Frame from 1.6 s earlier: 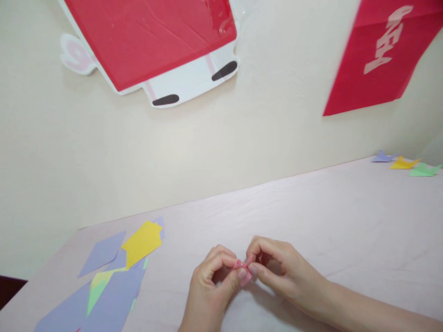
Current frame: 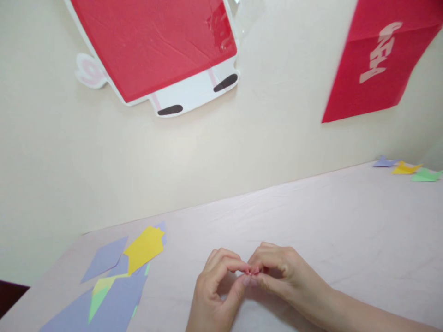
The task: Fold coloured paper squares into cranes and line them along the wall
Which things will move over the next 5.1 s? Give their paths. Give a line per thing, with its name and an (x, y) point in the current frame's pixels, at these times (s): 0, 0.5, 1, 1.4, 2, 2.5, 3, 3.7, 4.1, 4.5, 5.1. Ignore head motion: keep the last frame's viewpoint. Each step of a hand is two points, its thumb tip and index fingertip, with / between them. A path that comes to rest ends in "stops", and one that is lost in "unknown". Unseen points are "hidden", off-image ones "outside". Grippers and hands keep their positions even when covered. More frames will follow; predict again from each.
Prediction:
pink paper crane: (251, 271) (250, 271) (250, 279) (254, 270) (250, 278) (251, 278) (248, 273) (257, 251) (251, 263) (256, 269) (263, 268)
left hand: (250, 274)/(252, 276) (246, 270)/(246, 280) (244, 270)/(245, 279) (252, 274)/(250, 287) (247, 273)/(243, 293) (250, 271)/(248, 294) (257, 279)/(251, 297) (260, 286)/(258, 301) (255, 273)/(253, 291) (256, 277)/(256, 290) (257, 262)/(257, 277)
right hand: (245, 275)/(251, 288) (253, 273)/(252, 286) (245, 272)/(255, 289) (247, 270)/(262, 280) (248, 269)/(254, 274) (246, 268)/(254, 276) (247, 266)/(255, 278) (253, 241)/(263, 253) (248, 260)/(259, 270) (250, 262)/(260, 275) (254, 254)/(260, 262)

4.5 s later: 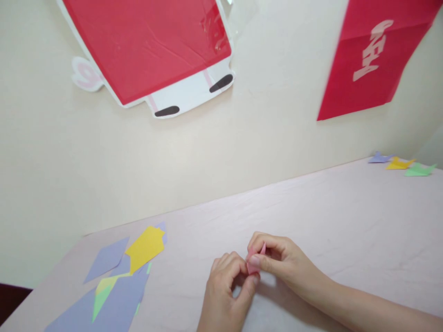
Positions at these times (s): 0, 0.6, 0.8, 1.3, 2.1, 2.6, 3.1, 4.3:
pink paper crane: (254, 264) (260, 263) (260, 264) (259, 266) (254, 256) (259, 251) (257, 250) (257, 255)
left hand: (254, 271)/(254, 284) (255, 257)/(255, 271) (256, 257)/(254, 273) (255, 257)/(254, 275) (251, 251)/(250, 266) (262, 263)/(259, 260) (250, 254)/(251, 254) (251, 250)/(251, 263)
right hand: (248, 257)/(258, 269) (251, 249)/(258, 257) (252, 251)/(261, 262) (251, 251)/(258, 255) (250, 248)/(261, 256) (254, 236)/(262, 246) (251, 246)/(256, 255) (257, 249)/(250, 255)

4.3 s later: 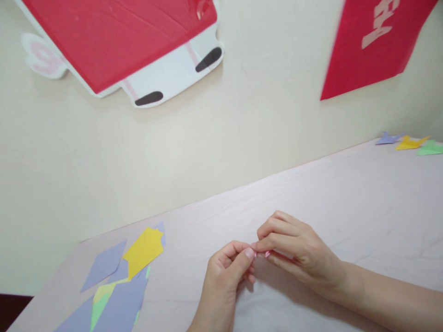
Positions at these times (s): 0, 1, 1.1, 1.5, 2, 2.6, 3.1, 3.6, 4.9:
pink paper crane: (262, 254) (264, 250) (264, 250) (263, 252) (268, 258) (266, 245) (267, 243) (267, 244) (265, 256)
left hand: (255, 248)/(256, 262) (251, 253)/(256, 262) (253, 252)/(259, 264) (257, 247)/(256, 262) (262, 259)/(264, 269) (257, 249)/(256, 259) (261, 246)/(261, 258) (259, 252)/(259, 251) (255, 246)/(255, 261)
right hand: (261, 246)/(254, 254) (254, 246)/(270, 262) (254, 245)/(271, 264) (260, 250)/(257, 259) (259, 258)/(258, 270) (256, 245)/(264, 258) (257, 245)/(257, 254) (257, 248)/(259, 257) (254, 248)/(256, 255)

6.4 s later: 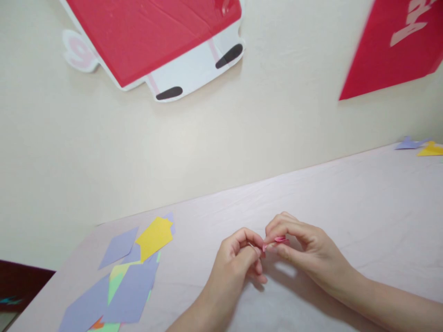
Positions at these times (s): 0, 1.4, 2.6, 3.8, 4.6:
left hand: (264, 251)/(265, 250) (263, 236)/(258, 240) (268, 239)/(265, 253) (267, 244)/(267, 250) (267, 246)/(269, 258)
right hand: (266, 243)/(269, 254) (270, 236)/(265, 245) (270, 238)/(263, 248) (264, 239)/(270, 250) (266, 241)/(272, 248)

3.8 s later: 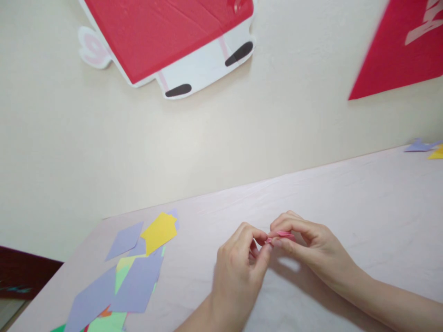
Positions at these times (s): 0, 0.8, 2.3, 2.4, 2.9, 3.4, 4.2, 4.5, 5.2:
pink paper crane: (279, 237) (282, 239) (272, 238) (271, 239) (267, 239) (269, 235) (264, 226) (266, 228) (268, 240)
left hand: (272, 242)/(271, 247) (271, 244)/(273, 256) (269, 232)/(259, 243) (266, 230)/(259, 243) (262, 228)/(260, 243) (273, 233)/(265, 245) (265, 232)/(261, 236) (263, 230)/(255, 235) (279, 242)/(271, 256)
right hand: (269, 237)/(274, 248) (271, 238)/(276, 246) (273, 230)/(269, 217) (274, 228)/(268, 218) (270, 233)/(270, 238) (271, 230)/(275, 223) (270, 231)/(271, 236) (270, 231)/(278, 227) (269, 235)/(276, 242)

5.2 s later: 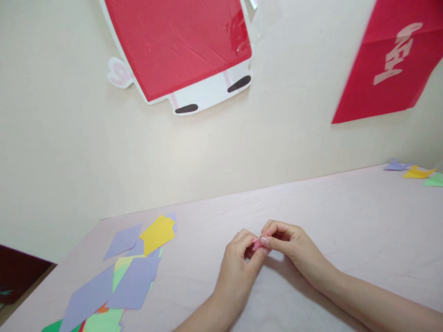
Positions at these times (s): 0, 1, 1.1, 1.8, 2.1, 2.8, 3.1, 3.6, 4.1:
pink paper crane: (259, 243) (261, 243) (261, 243) (262, 237) (260, 238) (260, 233) (259, 233) (259, 237) (320, 212)
left hand: (268, 246)/(261, 258) (271, 252)/(262, 263) (271, 250)/(263, 263) (263, 241)/(262, 254) (264, 242)/(265, 255) (262, 241)/(264, 248) (260, 238)/(266, 245) (261, 238)/(265, 253) (261, 238)/(266, 238)
right hand: (259, 239)/(265, 246) (259, 234)/(268, 245) (260, 233)/(269, 244) (263, 229)/(265, 236) (261, 228)/(274, 250) (266, 226)/(269, 236) (262, 233)/(262, 238) (261, 235)/(264, 241) (317, 206)/(327, 216)

